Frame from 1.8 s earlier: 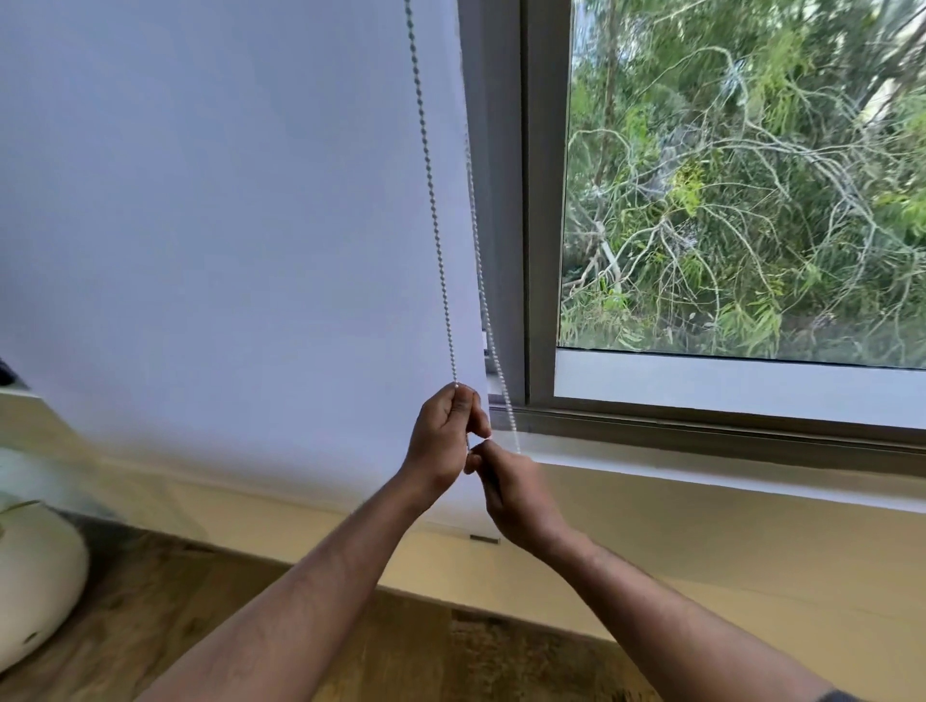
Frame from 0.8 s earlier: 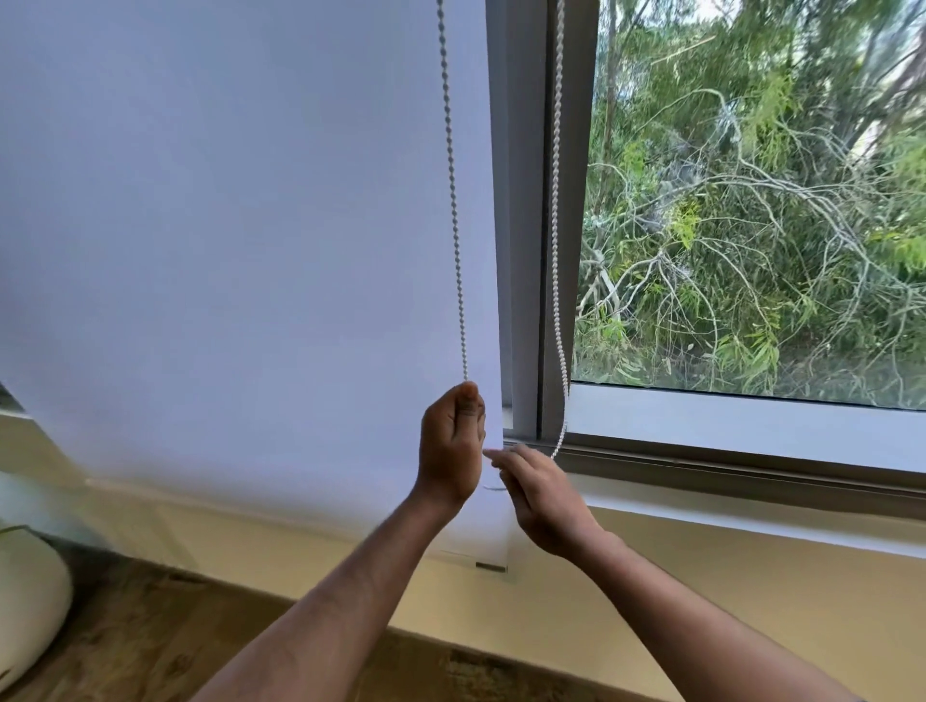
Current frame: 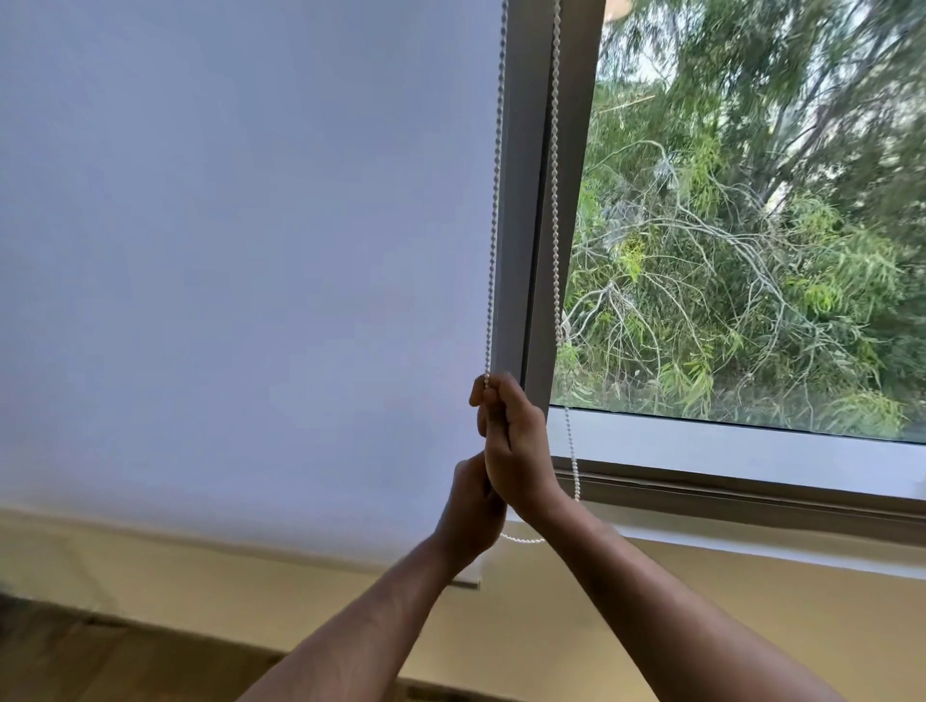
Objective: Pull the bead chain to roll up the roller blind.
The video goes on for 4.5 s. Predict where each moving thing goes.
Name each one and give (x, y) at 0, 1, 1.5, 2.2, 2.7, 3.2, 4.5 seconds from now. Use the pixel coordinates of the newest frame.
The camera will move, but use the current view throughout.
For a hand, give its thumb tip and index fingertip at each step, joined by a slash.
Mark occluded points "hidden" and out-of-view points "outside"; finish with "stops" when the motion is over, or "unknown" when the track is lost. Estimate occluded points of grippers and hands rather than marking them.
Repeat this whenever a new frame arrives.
white bead chain: (491, 275) (502, 241) (510, 259) (517, 238) (517, 223) (512, 215) (500, 171)
white roller blind: (246, 275) (253, 255) (251, 244) (237, 223) (226, 207) (227, 176) (248, 118)
left hand: (508, 468)/(525, 477) (489, 294)/(499, 368) (494, 413)/(494, 471) (487, 447)/(505, 480) (494, 258)/(502, 328) (504, 335)/(499, 399) (478, 210)/(530, 257)
right hand: (493, 392)/(476, 402) (502, 482)/(493, 477) (519, 453)/(503, 461) (499, 412)/(489, 426) (497, 500)/(483, 503) (517, 465)/(495, 458) (486, 421)/(481, 424)

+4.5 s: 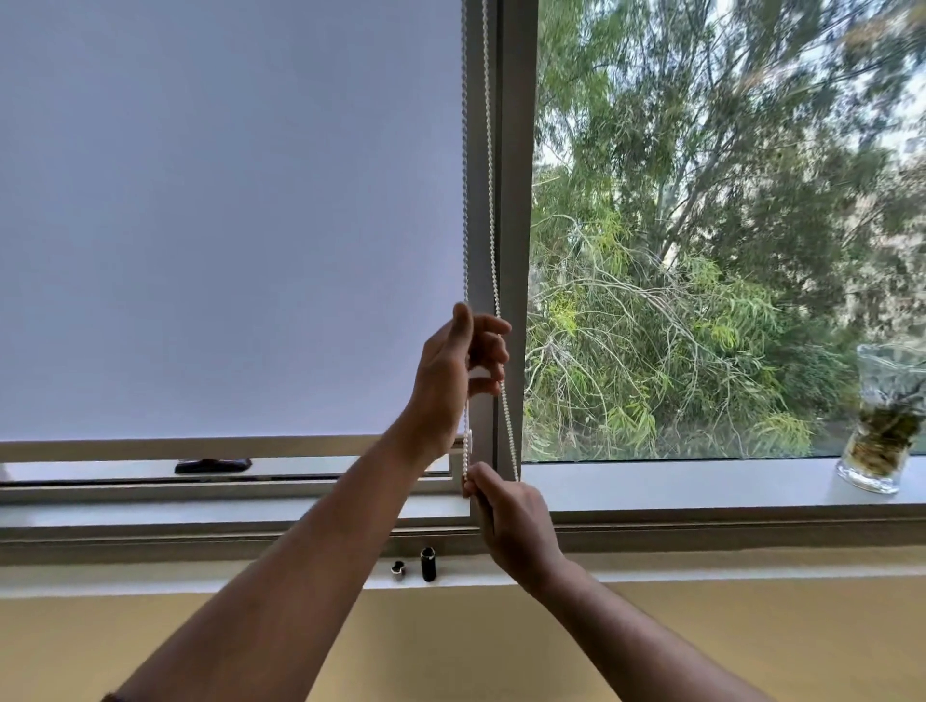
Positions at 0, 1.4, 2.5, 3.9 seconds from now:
white bead chain: (466, 268) (473, 216) (492, 157) (568, 84)
white roller blind: (231, 229) (144, 72) outside outside
left hand: (462, 306)/(507, 339) (444, 203)/(479, 212) (496, 207)/(501, 267) (567, 30)/(596, 119)
right hand: (474, 485)/(472, 488) (474, 255)/(459, 269) outside/(464, 9) (574, 183)/(546, 202)

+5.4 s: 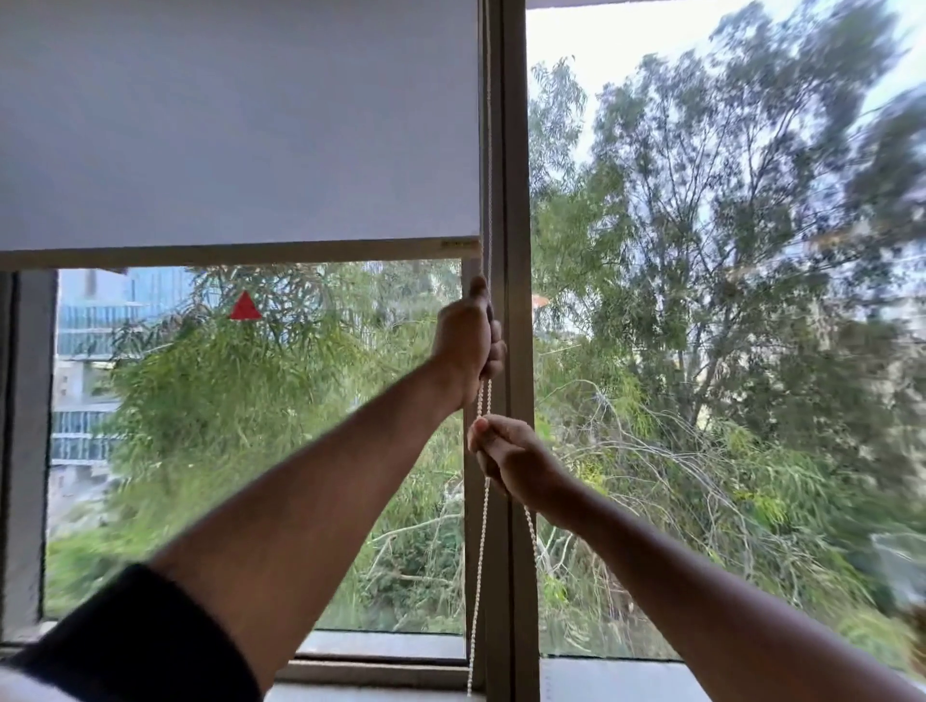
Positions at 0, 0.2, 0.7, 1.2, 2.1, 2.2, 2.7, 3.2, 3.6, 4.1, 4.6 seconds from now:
white bead chain: (486, 384) (489, 354) (505, 342) (493, 358) (527, 300) (534, 313) (503, 337) (491, 281) (496, 275) (483, 292) (447, 271)
white roller blind: (239, 130) (228, 122) (216, 111) (211, 90) (239, 53) (228, 44) outside outside outside outside outside
left hand: (481, 279)/(483, 319) (486, 302)/(499, 349) (511, 356)/(509, 404) (442, 282)/(490, 314) (529, 311)/(535, 352) (538, 328)/(538, 376) (464, 284)/(518, 327) (496, 119)/(511, 169) (497, 202)/(496, 254) (486, 317)/(484, 372) (396, 230)/(446, 276)
right hand: (480, 422)/(474, 451) (516, 355)/(488, 385) (501, 224)/(499, 222) (494, 302)/(486, 323) (529, 233)/(495, 256) (529, 192)/(506, 203) (515, 219)/(517, 234) (487, 304)/(489, 334) (518, 342)/(510, 358) (480, 197)/(454, 187) (454, 245)/(436, 254)

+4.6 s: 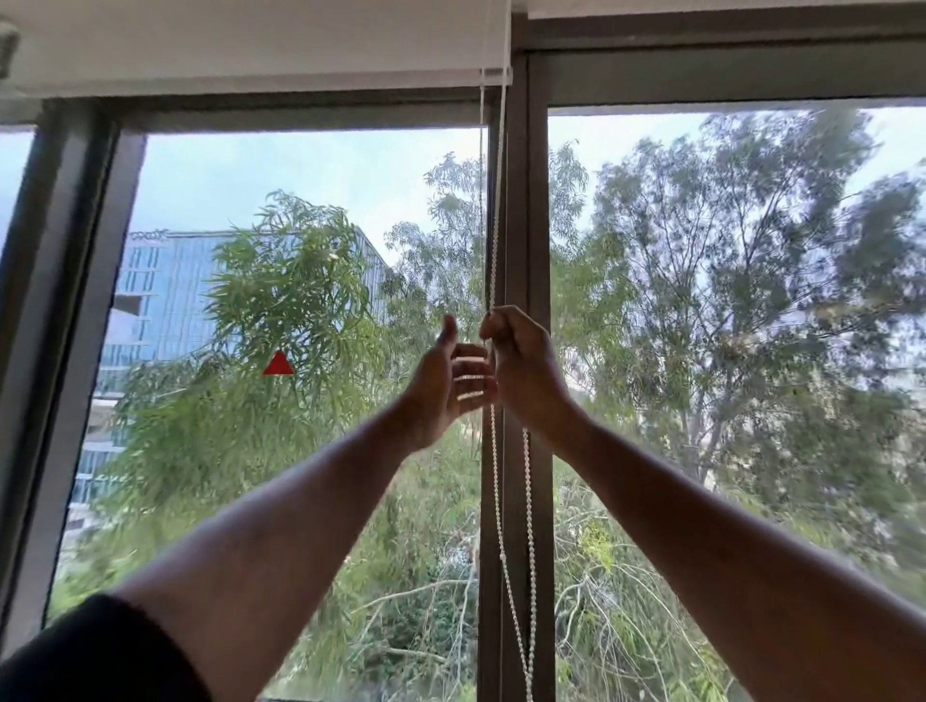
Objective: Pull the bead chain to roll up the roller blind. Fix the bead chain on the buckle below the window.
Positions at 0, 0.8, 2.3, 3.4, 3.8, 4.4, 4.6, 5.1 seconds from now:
white bead chain: (492, 355) (506, 271) (506, 395) (495, 594) (468, 641) (487, 618) (486, 627) (455, 638)
white roller blind: (260, 49) outside hidden hidden hidden hidden hidden hidden
left hand: (448, 318)/(489, 358) (510, 281)/(519, 325) (530, 489)/(539, 523) outside outside outside outside outside
right hand: (498, 333)/(484, 341) (533, 339)/(514, 344) (498, 419)/(487, 428) outside outside outside outside outside

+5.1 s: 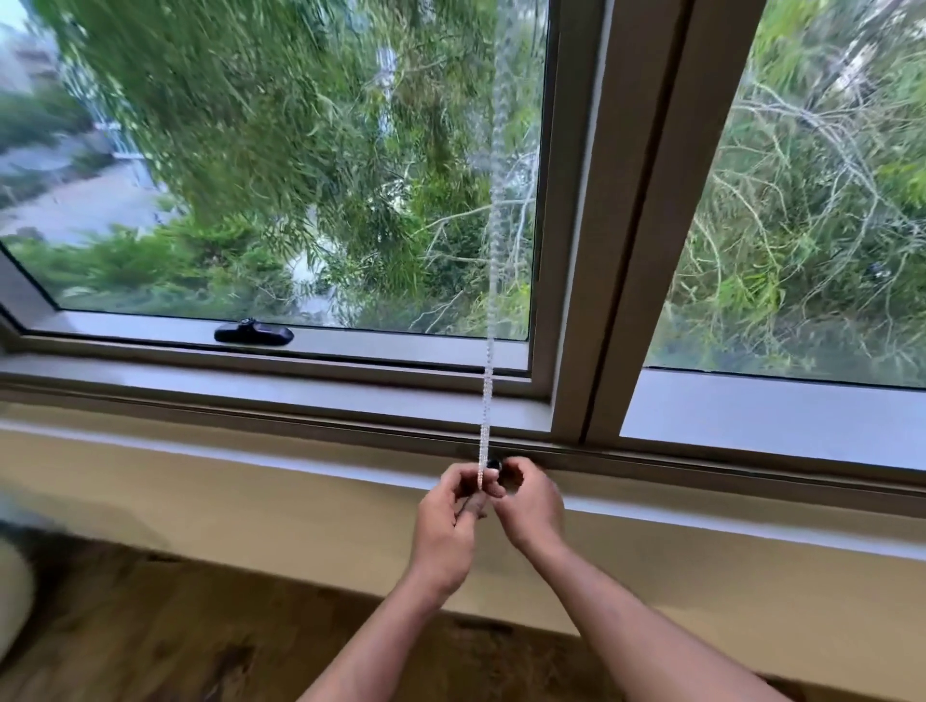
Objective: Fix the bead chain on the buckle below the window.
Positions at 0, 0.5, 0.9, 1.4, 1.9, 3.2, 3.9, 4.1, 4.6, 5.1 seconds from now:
white bead chain: (495, 268) (427, 265) (414, 272) (408, 268) (435, 262) (391, 265) (391, 262) (381, 263) (445, 272) (419, 275)
black chain buckle body: (499, 472) (528, 491) (547, 520) (564, 521) (558, 522) (533, 530) (489, 511) (460, 511) (423, 522) (439, 518)
small silver buckle cap: (456, 474) (456, 474) (456, 474) (456, 474) (456, 474) (456, 474) hidden hidden hidden (490, 480)
left hand: (481, 492)/(495, 476) (482, 486)/(476, 471) (527, 503)/(521, 490) (548, 516)/(539, 507) (525, 499)/(524, 508) (521, 494)/(558, 482) (470, 477)/(505, 494) (442, 478)/(470, 491) (407, 489)/(439, 503) (426, 490)/(453, 503)
right hand: (483, 482)/(499, 465) (503, 501)/(520, 492) (520, 524)/(549, 518) (538, 518)/(569, 523) (527, 516)/(559, 516) (519, 520)/(528, 490) (504, 503)/(508, 472) (513, 471)/(515, 471) (466, 498)/(433, 478) (486, 491)/(476, 480)

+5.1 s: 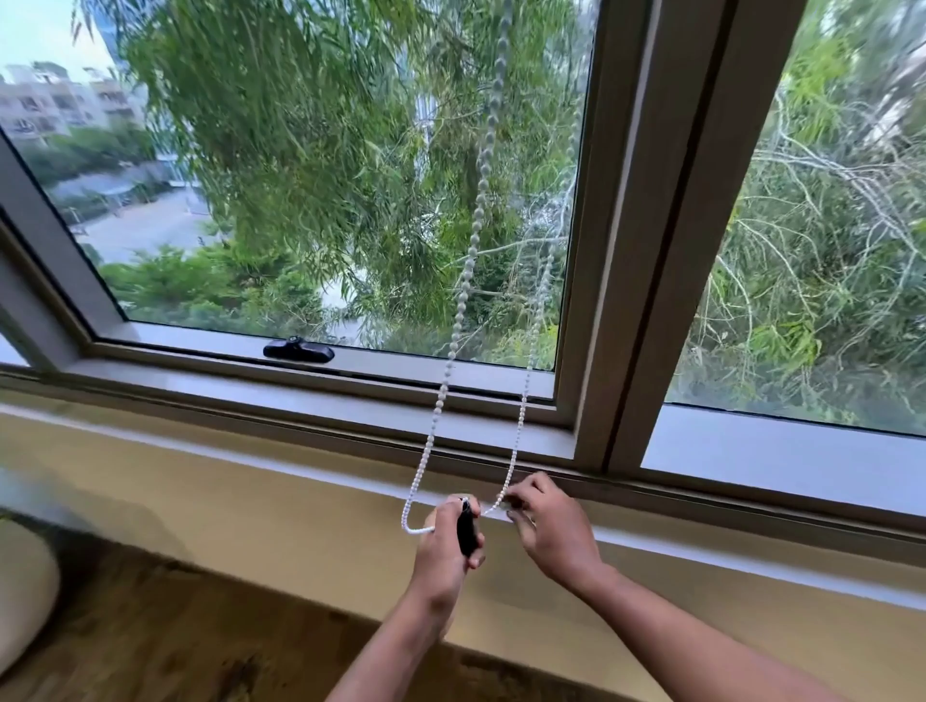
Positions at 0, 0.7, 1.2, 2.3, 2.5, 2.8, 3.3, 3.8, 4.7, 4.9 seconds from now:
white bead chain: (460, 304) (547, 298) (583, 306) (498, 308) (511, 319) (521, 325) (555, 329) (542, 317) (552, 315) (598, 302)
black chain buckle body: (467, 530) (560, 528) (582, 542) (581, 545) (588, 546) (578, 550) (576, 544) (578, 528) (575, 529) (586, 524)
small silver buckle cap: (514, 502) (577, 519) (597, 538) (594, 541) (596, 540) (596, 539) (590, 531) (584, 514) stops
left hand: (455, 503)/(481, 518) (551, 510)/(571, 528) (599, 537)/(610, 544) (594, 553)/(616, 536) (608, 552)/(626, 533) (593, 556)/(606, 516) (593, 546)/(608, 507) (595, 530)/(618, 503) (583, 535)/(603, 494) (571, 531)/(568, 490)
right hand: (509, 512)/(500, 501) (579, 531)/(588, 511) (601, 550)/(606, 525) (603, 551)/(598, 521) (612, 547)/(599, 519) (614, 546)/(599, 519) (605, 538)/(594, 513) (597, 521)/(585, 495) (598, 527)/(581, 504) (590, 537)/(584, 508)

